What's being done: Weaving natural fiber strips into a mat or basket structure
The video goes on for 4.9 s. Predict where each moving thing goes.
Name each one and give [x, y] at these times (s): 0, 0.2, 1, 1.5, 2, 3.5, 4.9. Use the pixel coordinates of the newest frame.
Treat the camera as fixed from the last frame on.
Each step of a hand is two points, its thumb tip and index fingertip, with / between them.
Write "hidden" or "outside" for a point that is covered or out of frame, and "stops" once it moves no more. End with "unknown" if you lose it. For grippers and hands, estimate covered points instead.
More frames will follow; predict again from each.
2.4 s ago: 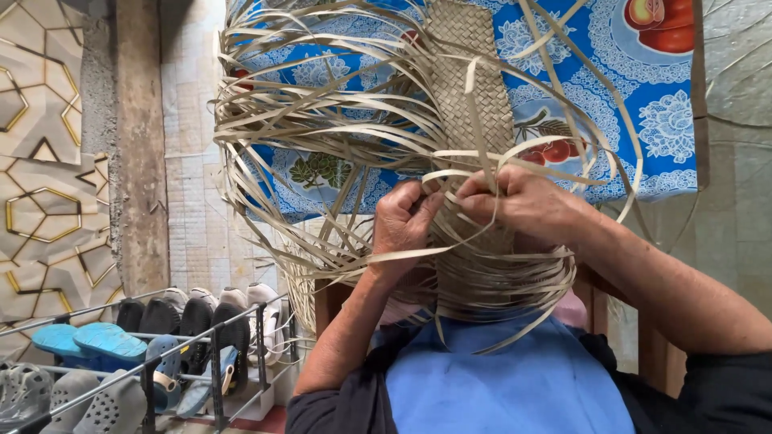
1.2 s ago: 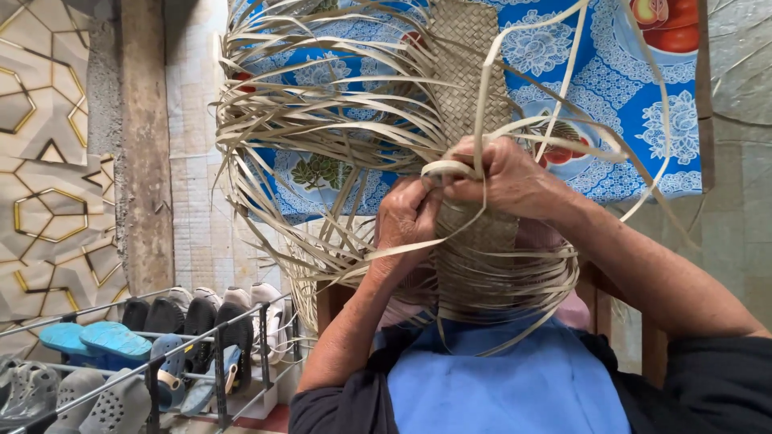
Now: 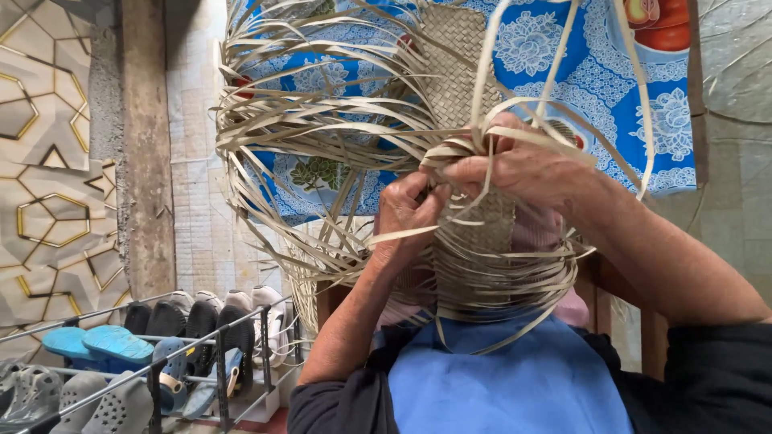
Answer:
woven palm-leaf mat with loose strips: [464, 127] [464, 126] [463, 134] [468, 141] [470, 142] [463, 146] [458, 149]
left hand: [445, 188]/[436, 203] [445, 178]/[440, 193] [449, 179]/[439, 198] [449, 182]/[442, 189] [447, 186]/[440, 194] [330, 147]/[353, 148] [213, 103]/[70, 108]
right hand: [439, 173]/[460, 189] [442, 172]/[448, 173] [466, 206]/[469, 191] [593, 260]/[626, 219] [493, 241]/[500, 232] [582, 181]/[581, 202] [615, 130]/[597, 71]

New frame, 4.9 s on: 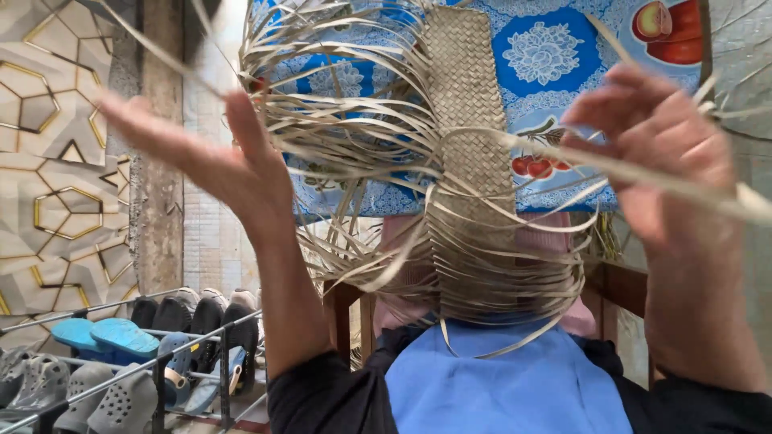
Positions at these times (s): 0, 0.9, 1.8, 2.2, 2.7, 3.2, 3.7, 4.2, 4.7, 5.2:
left hand: [234, 100]/[100, 102] [421, 231]/[401, 234] [378, 176]/[381, 164] [333, 182]/[327, 185] [372, 168]/[368, 181] [357, 202]/[362, 207] [434, 188]/[427, 200] [456, 170]/[448, 189] [305, 78]/[306, 87] [465, 359]/[461, 367]
right hand: [626, 136]/[609, 78] [424, 218]/[417, 214] [474, 200]/[469, 194] [466, 200]/[466, 187] [468, 200]/[466, 186] [730, 82]/[698, 85] [487, 159]/[492, 157] [520, 167]/[515, 146] [506, 217]/[493, 182] [504, 150]/[496, 134]

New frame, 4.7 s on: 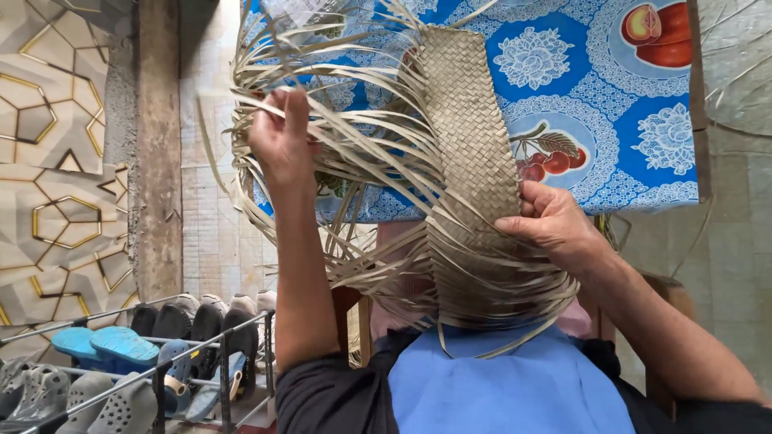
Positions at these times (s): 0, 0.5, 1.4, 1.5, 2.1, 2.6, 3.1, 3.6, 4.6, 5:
woven palm-leaf mat with loose strips: [470, 163] [458, 151] [507, 158] [500, 136] [460, 147] [514, 146] [496, 123] [487, 130] [465, 123] [466, 134]
left hand: [295, 90]/[297, 98] [459, 366]/[456, 374] [427, 304]/[449, 255] [421, 299]/[442, 245] [280, 224]/[344, 185] [264, 25]/[244, 28] [311, 167]/[294, 159] [457, 193]/[446, 194] [407, 197]/[409, 212] [433, 188]/[426, 193]
right hand: [497, 224]/[485, 188] [494, 158]/[487, 142] [543, 280]/[552, 269] [530, 241]/[540, 250] [529, 201]/[511, 185] [553, 221]/[539, 197] [512, 175]/[513, 170] [480, 192]/[499, 213] [471, 183]/[476, 192] [469, 190]/[471, 192]

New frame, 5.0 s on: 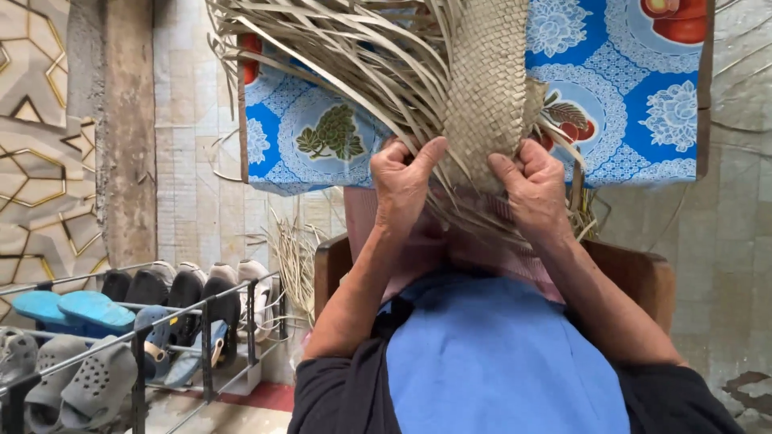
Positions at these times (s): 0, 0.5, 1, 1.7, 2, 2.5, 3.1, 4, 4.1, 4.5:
woven palm-leaf mat with loose strips: [485, 90] [491, 70] [493, 59] [497, 73] [492, 56] [487, 45] [485, 51] [473, 79] [478, 65] [500, 68]
left hand: [445, 147]/[436, 153] [457, 140]/[443, 144] [453, 136]/[441, 136] [448, 130]/[425, 161] [396, 142]/[398, 152] [528, 209]/[550, 191] [426, 137]/[419, 152] [419, 164]/[420, 163] [422, 167]/[424, 165] [438, 163]/[434, 165]
right hand: [485, 149]/[486, 152] [471, 147]/[478, 129] [453, 135]/[443, 119] [381, 222]/[388, 229] [470, 135]/[473, 89] [459, 129]/[488, 74] [469, 126]/[491, 77] [516, 47]/[524, 44] [525, 38]/[525, 41] [525, 70]/[533, 72]

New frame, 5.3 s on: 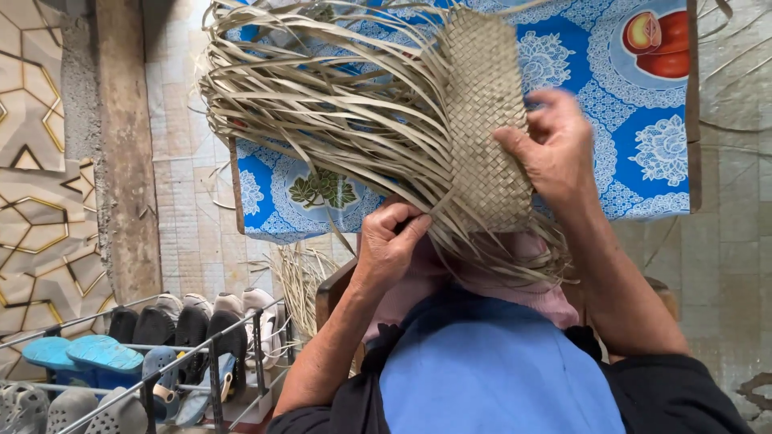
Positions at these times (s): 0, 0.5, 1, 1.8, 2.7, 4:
right hand: [486, 130]/[517, 104] [423, 209]/[426, 201] [420, 206]/[429, 204] [456, 234]/[466, 229] [449, 226]/[458, 228] [451, 225]/[457, 228]

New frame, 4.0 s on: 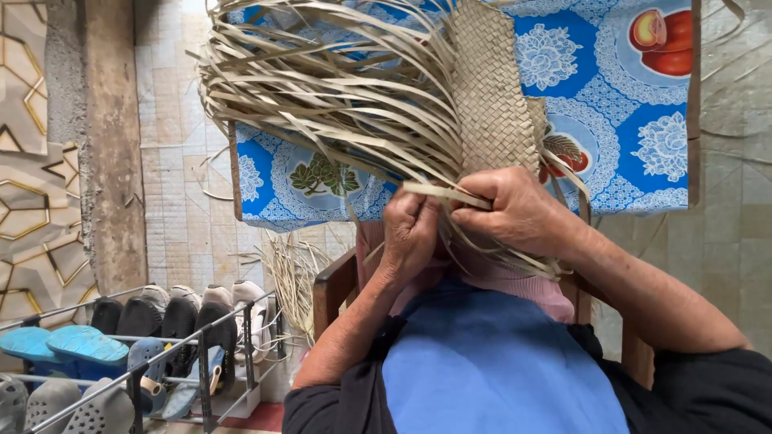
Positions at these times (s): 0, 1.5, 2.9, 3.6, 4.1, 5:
woven palm-leaf mat with loose strips: [489, 108] [486, 113] [478, 113] [475, 109] [474, 109] [481, 124]
left hand: [433, 193]/[438, 201] [459, 197]/[452, 198] [453, 189]/[450, 197] [455, 190]/[444, 202] [448, 186]/[448, 190] [458, 183]/[442, 205]
right hand: [458, 214]/[464, 217] [473, 199]/[457, 209] [473, 211]/[489, 199] [450, 197]/[459, 203] [438, 174]/[445, 171] unknown

